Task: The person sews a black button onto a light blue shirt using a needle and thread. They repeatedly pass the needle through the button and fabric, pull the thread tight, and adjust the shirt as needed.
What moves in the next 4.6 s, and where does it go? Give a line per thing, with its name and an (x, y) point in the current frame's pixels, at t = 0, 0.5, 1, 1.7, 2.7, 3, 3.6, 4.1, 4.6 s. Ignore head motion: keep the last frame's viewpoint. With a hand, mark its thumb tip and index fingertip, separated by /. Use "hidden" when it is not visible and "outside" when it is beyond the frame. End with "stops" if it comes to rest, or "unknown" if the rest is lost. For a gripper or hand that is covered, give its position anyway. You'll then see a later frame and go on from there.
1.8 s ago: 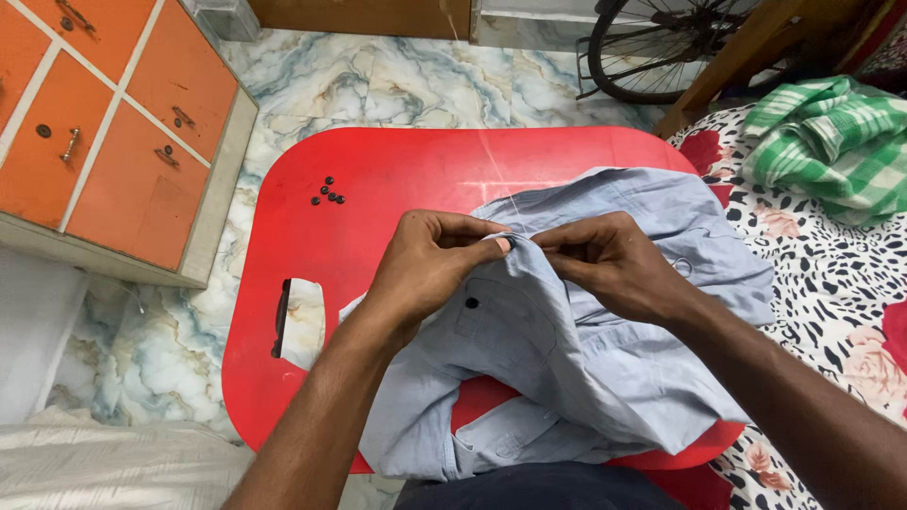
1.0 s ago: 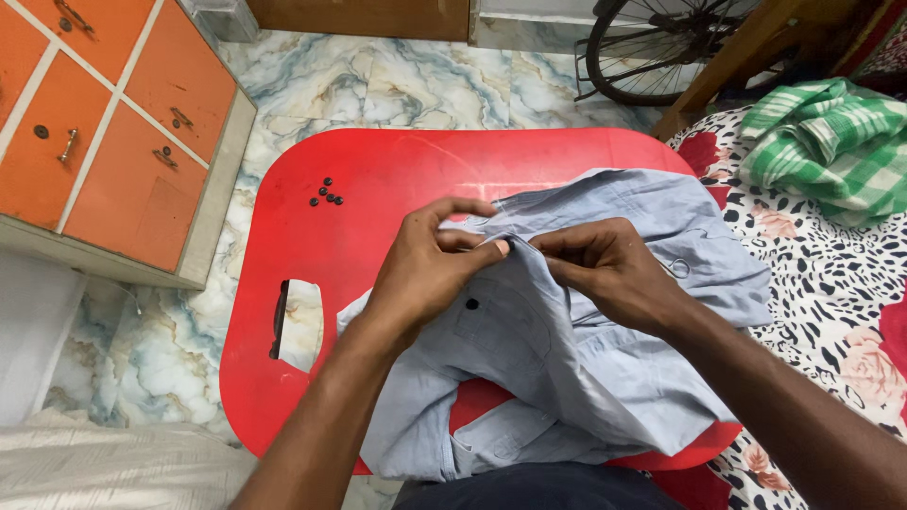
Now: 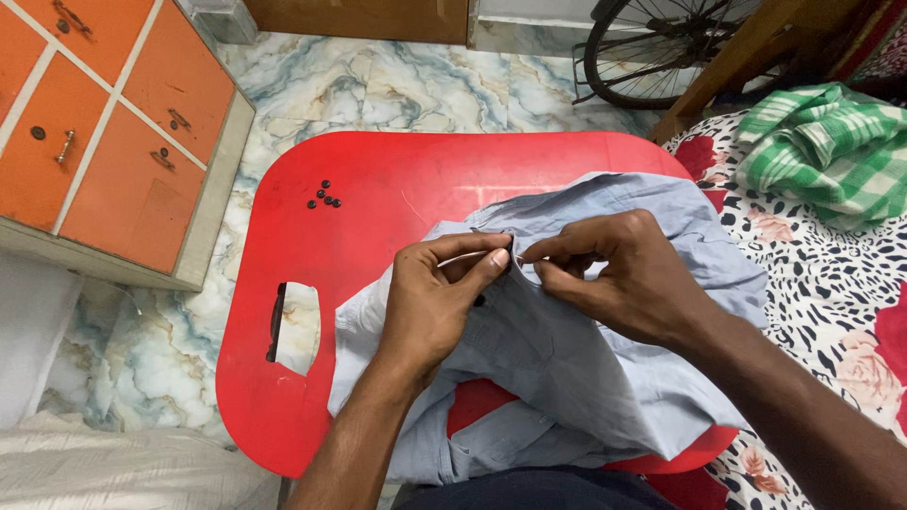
light blue shirt: (558, 333) (557, 330) (555, 330) (558, 331) (561, 332) (562, 329) (550, 335) (534, 339) (522, 341)
black button: (510, 248) (508, 246) (518, 250) (548, 256) (551, 271) (549, 267) (535, 247) (535, 245) (500, 258)
sewing needle with white thread: (519, 259) (517, 253) (525, 257) hidden (554, 255) (562, 248) (550, 239) (538, 239) (755, 150)
left hand: (504, 258)/(510, 240) (504, 256)/(511, 236) (512, 256)/(519, 240) (548, 267)/(523, 206) (544, 300)/(552, 243) (545, 284)/(546, 255) (531, 255)/(531, 239) (528, 243)/(526, 244) (495, 259)/(491, 251)
right hand: (550, 274)/(532, 260) (542, 267)/(525, 253) (549, 268)/(536, 258) (556, 274)/(535, 251) (571, 272)/(585, 247) (565, 272)/(582, 248) (573, 247)/(563, 229) (550, 241)/(550, 232) (738, 155)/(727, 158)

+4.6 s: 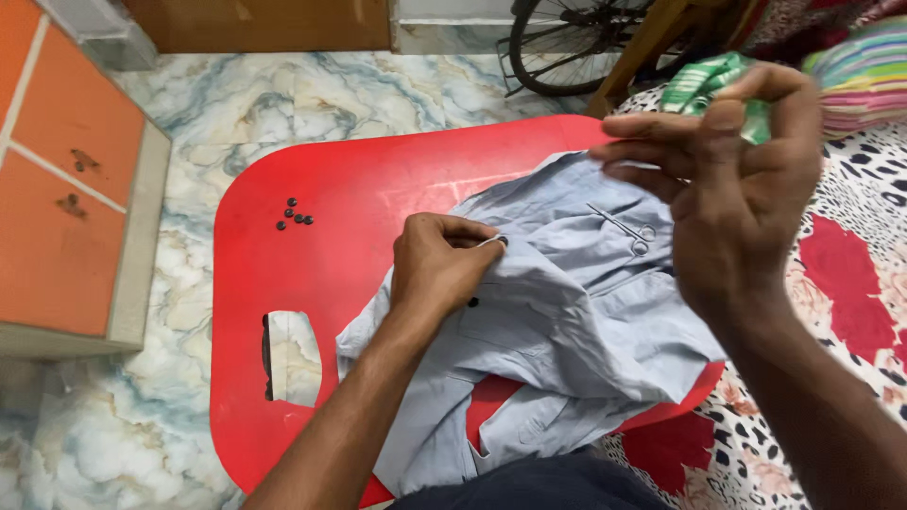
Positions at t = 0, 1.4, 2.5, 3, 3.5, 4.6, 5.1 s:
light blue shirt: (536, 315) (550, 311) (547, 310) (547, 312) (551, 311) (556, 306) (554, 304)
sewing needle with white thread: (737, 105) (716, 181) (519, 246) (516, 249) (519, 238) (516, 240) (528, 192)
left hand: (498, 242)/(491, 236) (503, 240)/(492, 224) (500, 245)/(497, 231) (499, 251)/(499, 242) (508, 247)/(509, 234) (516, 260)/(522, 247) (516, 271)/(528, 262)
right hand: (726, 109)/(711, 115) (699, 187)/(693, 182) (531, 256)/(521, 250) (518, 257)/(522, 251) (528, 245)/(533, 232) (523, 233)/(522, 238) (529, 186)/(528, 203)

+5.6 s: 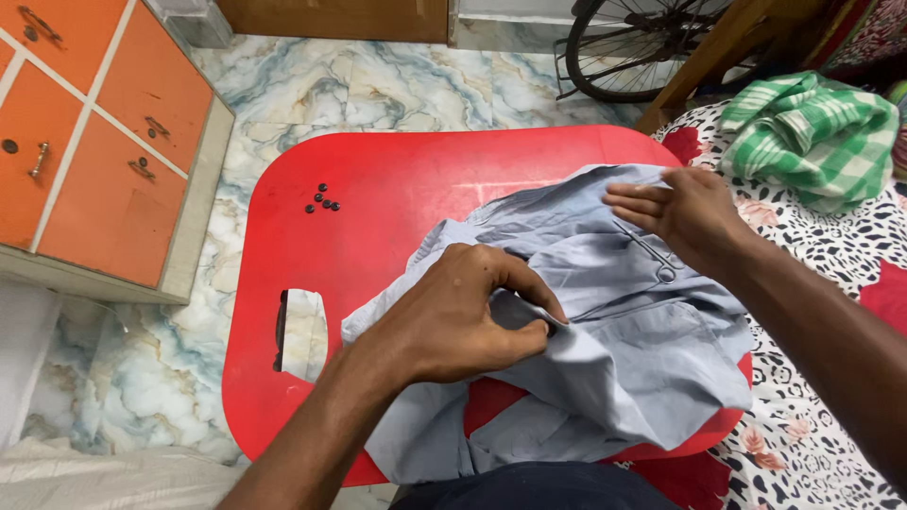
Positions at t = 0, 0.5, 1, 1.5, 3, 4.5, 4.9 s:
black button: (550, 327) hidden hidden hidden hidden (520, 262) (517, 266)
sewing needle with white thread: (629, 200) (693, 195) (699, 179) (664, 196) hidden hidden hidden
left hand: (535, 334)/(554, 324) (545, 338)/(566, 324) (537, 340)/(554, 321) (545, 294)/(558, 283) (513, 263)/(512, 250) (513, 271)/(515, 255) (511, 278)/(513, 261)
right hand: (666, 174)/(640, 185) (688, 187)/(678, 195) (696, 176)/(686, 184) (652, 193)/(647, 204) (537, 274)/(516, 263) (541, 280)/(520, 270) (540, 283)/(520, 273)

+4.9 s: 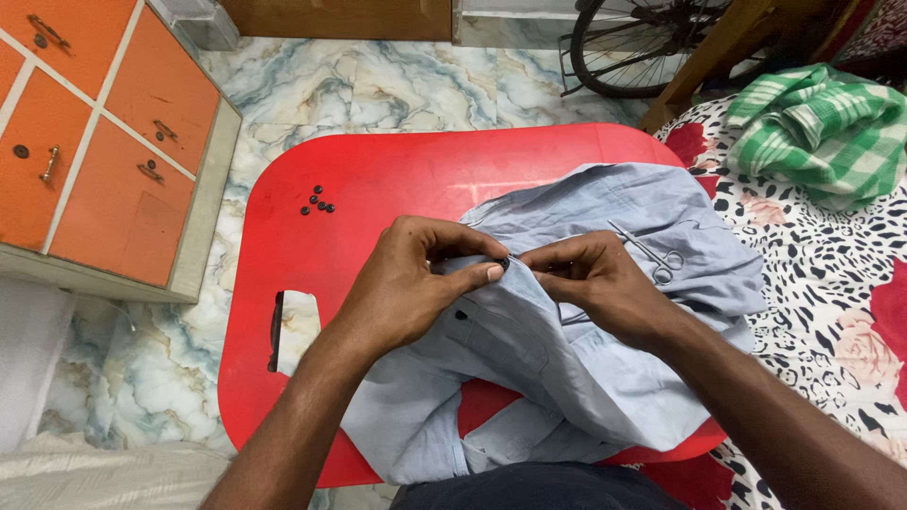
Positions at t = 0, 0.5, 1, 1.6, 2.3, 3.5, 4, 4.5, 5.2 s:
light blue shirt: (553, 326) (553, 325) (551, 326) (550, 325) (550, 325) (542, 329) (523, 341) (518, 346) (541, 338)
black button: (503, 264) (501, 265) (502, 267) (504, 260) (506, 261) (506, 251) (504, 254) (496, 257) (488, 246)
sewing needle with white thread: hidden (512, 256) (514, 257) (516, 252) (516, 255) (523, 239) (514, 247) (716, 152) hidden
left hand: (496, 276)/(500, 258) (495, 277)/(498, 260) (495, 278)/(498, 262) (500, 268)/(505, 255) (501, 272)/(504, 256) (496, 265)/(499, 233) (489, 249)/(490, 225) (471, 251)/(482, 228) (480, 247)/(477, 225)
right hand: (531, 280)/(510, 271) (527, 282)/(506, 270) (530, 284)/(510, 274) (539, 272)/(518, 264) (531, 276)/(518, 267) (541, 250)/(533, 231) (524, 248)/(524, 244) (694, 179)/(689, 178) outside

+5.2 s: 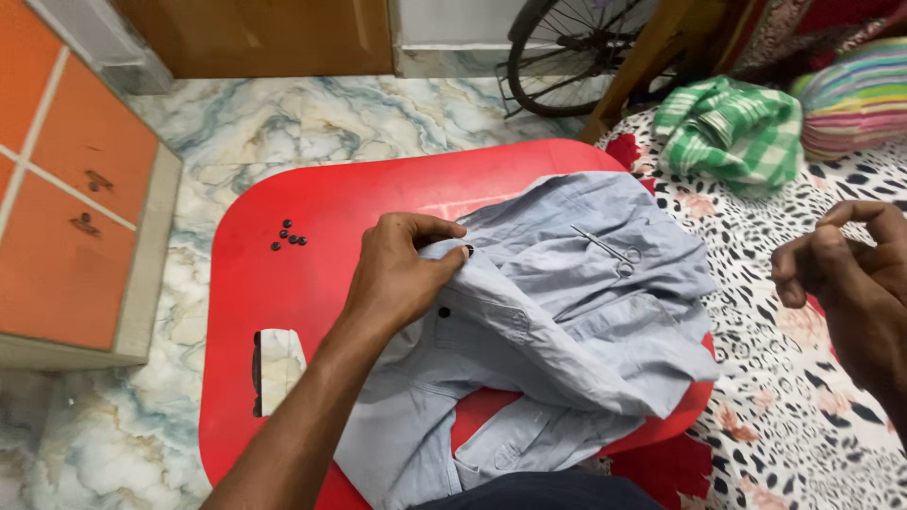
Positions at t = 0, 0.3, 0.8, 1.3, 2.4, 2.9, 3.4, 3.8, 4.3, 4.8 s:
black button: (469, 249) (456, 252) (468, 245) (466, 245) (472, 257) (482, 248) (488, 257) (497, 254) (509, 284) (524, 317)
sewing needle with white thread: hidden hidden hidden (485, 263) (477, 259) (482, 257) (487, 246) (490, 238) (508, 155) (600, 186)
left hand: (462, 251)/(457, 232) (449, 256)/(443, 243) (458, 247)/(452, 240) (462, 247)/(455, 241) (466, 262)/(467, 253) (473, 254)/(476, 247) (478, 266)/(484, 255) (485, 266)/(492, 257) (505, 311)/(511, 303) (518, 319)/(525, 308)
right hand: (823, 227)/(820, 229) (812, 192)/(809, 190) (675, 203)/(665, 199) (494, 268)/(491, 257) (484, 263)/(519, 248) (493, 267)/(509, 254) (507, 235)/(507, 219) (485, 230)/(487, 241) (520, 129)/(506, 145) (599, 178)/(589, 190)

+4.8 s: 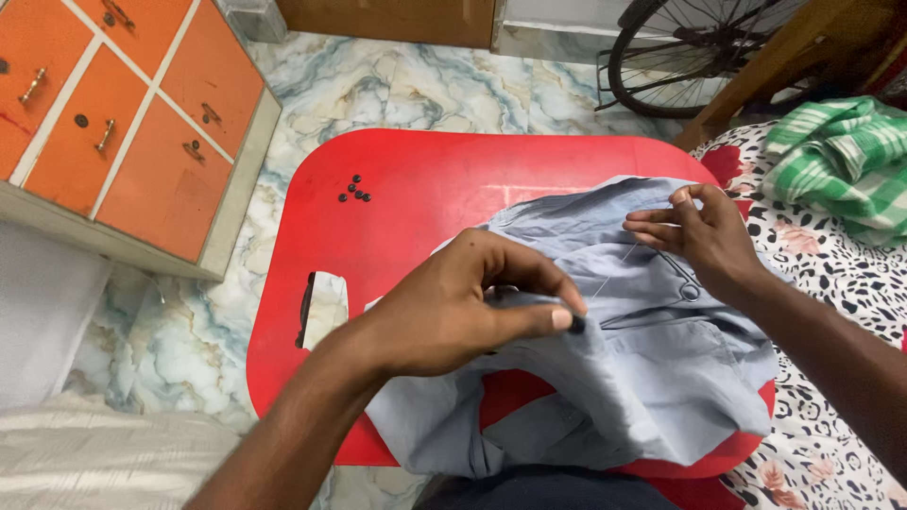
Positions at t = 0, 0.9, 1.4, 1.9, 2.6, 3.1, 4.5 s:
black button: (575, 323) (561, 241) (558, 240) (553, 241) (553, 248) (560, 243) (549, 247)
sewing needle with white thread: (683, 198) (614, 218) (564, 232) (561, 236) (558, 241) (561, 232) (622, 202)
left hand: (569, 324)/(578, 314) (555, 241)/(557, 237) (551, 239)/(554, 239) (545, 241)/(548, 240) (543, 247)/(548, 241) (550, 245)/(554, 234) (539, 240)/(540, 232)
right hand: (684, 190)/(669, 202) (557, 267)/(530, 261) (575, 263)/(548, 250) (572, 265)/(548, 253) (569, 269)/(551, 255) (574, 267)/(553, 233) (643, 203)/(637, 202)

